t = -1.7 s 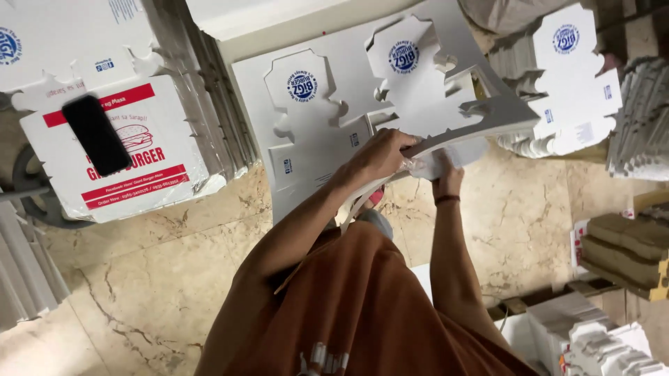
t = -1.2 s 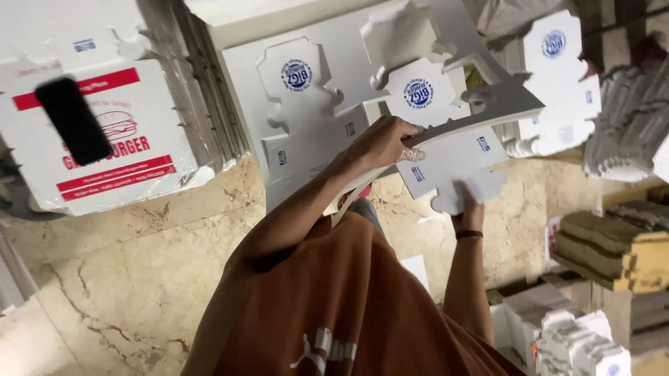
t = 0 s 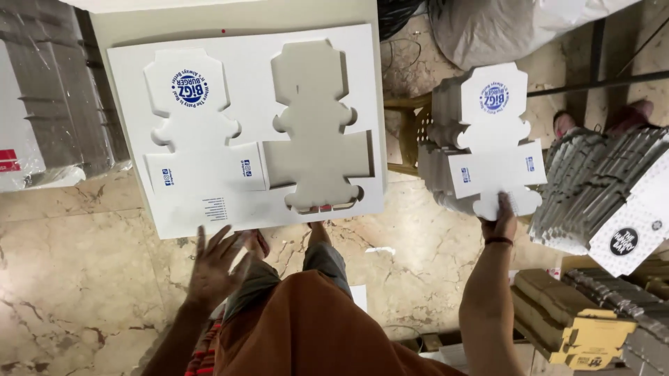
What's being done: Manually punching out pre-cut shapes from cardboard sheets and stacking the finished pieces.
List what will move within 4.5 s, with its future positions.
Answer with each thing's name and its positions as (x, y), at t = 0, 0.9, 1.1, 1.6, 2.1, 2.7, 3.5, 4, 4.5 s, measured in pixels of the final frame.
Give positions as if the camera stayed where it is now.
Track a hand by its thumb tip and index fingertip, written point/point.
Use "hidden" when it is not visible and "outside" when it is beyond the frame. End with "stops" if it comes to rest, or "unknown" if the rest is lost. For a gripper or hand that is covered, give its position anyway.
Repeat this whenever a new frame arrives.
white die-cut cardboard sheets: (249, 129) (267, 134) (268, 139) (243, 144) (243, 144) (243, 144) (247, 138) (252, 140) (243, 141)
white burger box blanks with blue logo: (495, 143) (399, 195) stops
left hand: (251, 258)/(248, 237) (168, 247)/(152, 227) (161, 249)/(150, 224) (155, 333)/(162, 322) (169, 335)/(200, 283) (247, 259)/(280, 248) (250, 188)/(202, 143) (242, 212)/(230, 166) (244, 211)/(229, 168)
right hand: (501, 194)/(498, 190) (397, 261)/(413, 242) (291, 274)/(282, 266) (144, 347)/(140, 316) (158, 352)/(156, 317) (244, 269)/(247, 261) (271, 214)/(275, 207) (254, 221)/(266, 216) (241, 232)/(258, 219)

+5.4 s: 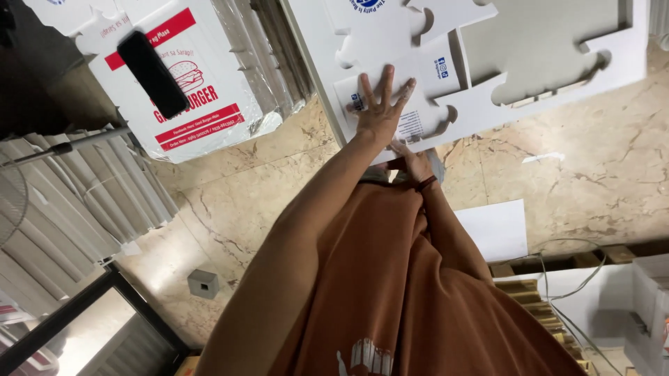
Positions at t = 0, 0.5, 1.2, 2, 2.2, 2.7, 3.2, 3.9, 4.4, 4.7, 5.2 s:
white die-cut cardboard sheets: (450, 23) (451, 14) (467, 11) (463, 12) (465, 19) (463, 23) (467, 33) (465, 37) (500, 20) outside (476, 10)
white burger box blanks with blue logo: (387, 50) (387, 50) (387, 50) (387, 50) (387, 50) (387, 50) (387, 50) (393, 42) (401, 84) (407, 62) (517, 173)
left hand: (377, 130)/(411, 84) (374, 120)/(411, 84) (375, 135)/(407, 86) (331, 75)/(334, 79) (359, 128)/(324, 84) (378, 146)/(391, 127) (379, 140)/(393, 123) (422, 118)/(426, 98) (433, 53)/(437, 41) (443, 4)/(435, 13) (416, 116)/(429, 103)
right hand: (391, 145)/(385, 151) (377, 149)/(377, 147) (376, 144)/(373, 132) (393, 135)/(374, 153) (386, 137)/(374, 151) (440, 157)/(416, 153) (429, 117)/(412, 129) (420, 114)/(427, 111) (427, 128)/(427, 126) (430, 137)/(430, 135) (592, 249)/(586, 205)

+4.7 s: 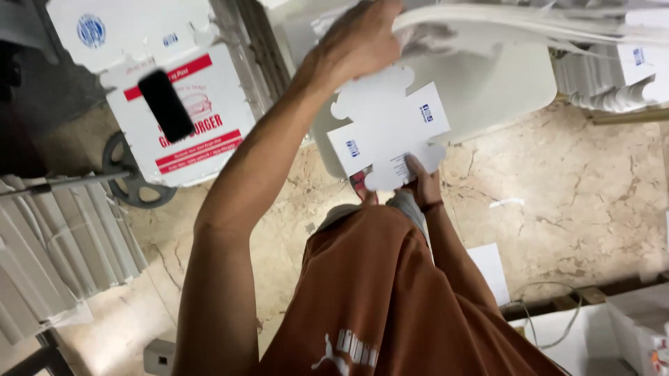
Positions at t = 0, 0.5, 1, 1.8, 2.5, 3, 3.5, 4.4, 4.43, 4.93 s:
white die-cut cardboard sheets: (450, 26) (430, 50) (407, 82) (407, 91) (408, 78) (409, 74) (410, 76) (419, 83) stops
white burger box blanks with blue logo: (380, 104) (480, 198) outside outside outside stops
left hand: (404, 40)/(399, 48) (390, 130)/(400, 122) (391, 188)/(391, 175) (378, 189)/(385, 176) (384, 191)/(392, 171) (352, 138)/(338, 125) (321, 122)/(299, 85) (325, 119)/(332, 91) (325, 119)/(333, 94) (330, 121)/(303, 90)
right hand: (403, 163)/(403, 164) (551, 264)/(538, 225) outside outside (516, 109)/(547, 78) (511, 35)/(539, 10) (512, 28)/outside (527, 32)/(496, 28) (528, 31)/(500, 30) (505, 40)/outside

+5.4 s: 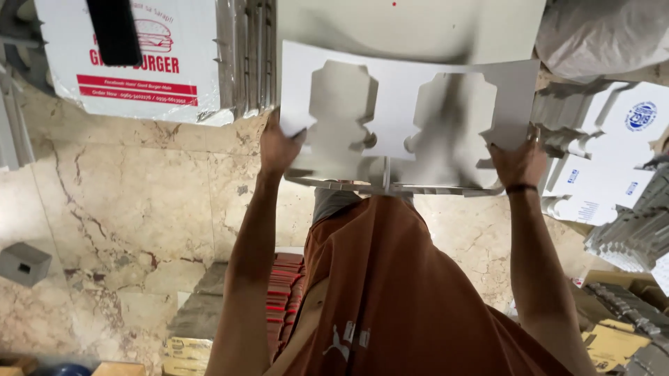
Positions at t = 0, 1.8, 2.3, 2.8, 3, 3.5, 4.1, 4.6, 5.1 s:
white die-cut cardboard sheets: (392, 136) outside outside outside outside outside outside outside outside
left hand: (305, 131)/(281, 108) outside outside outside outside outside outside outside outside

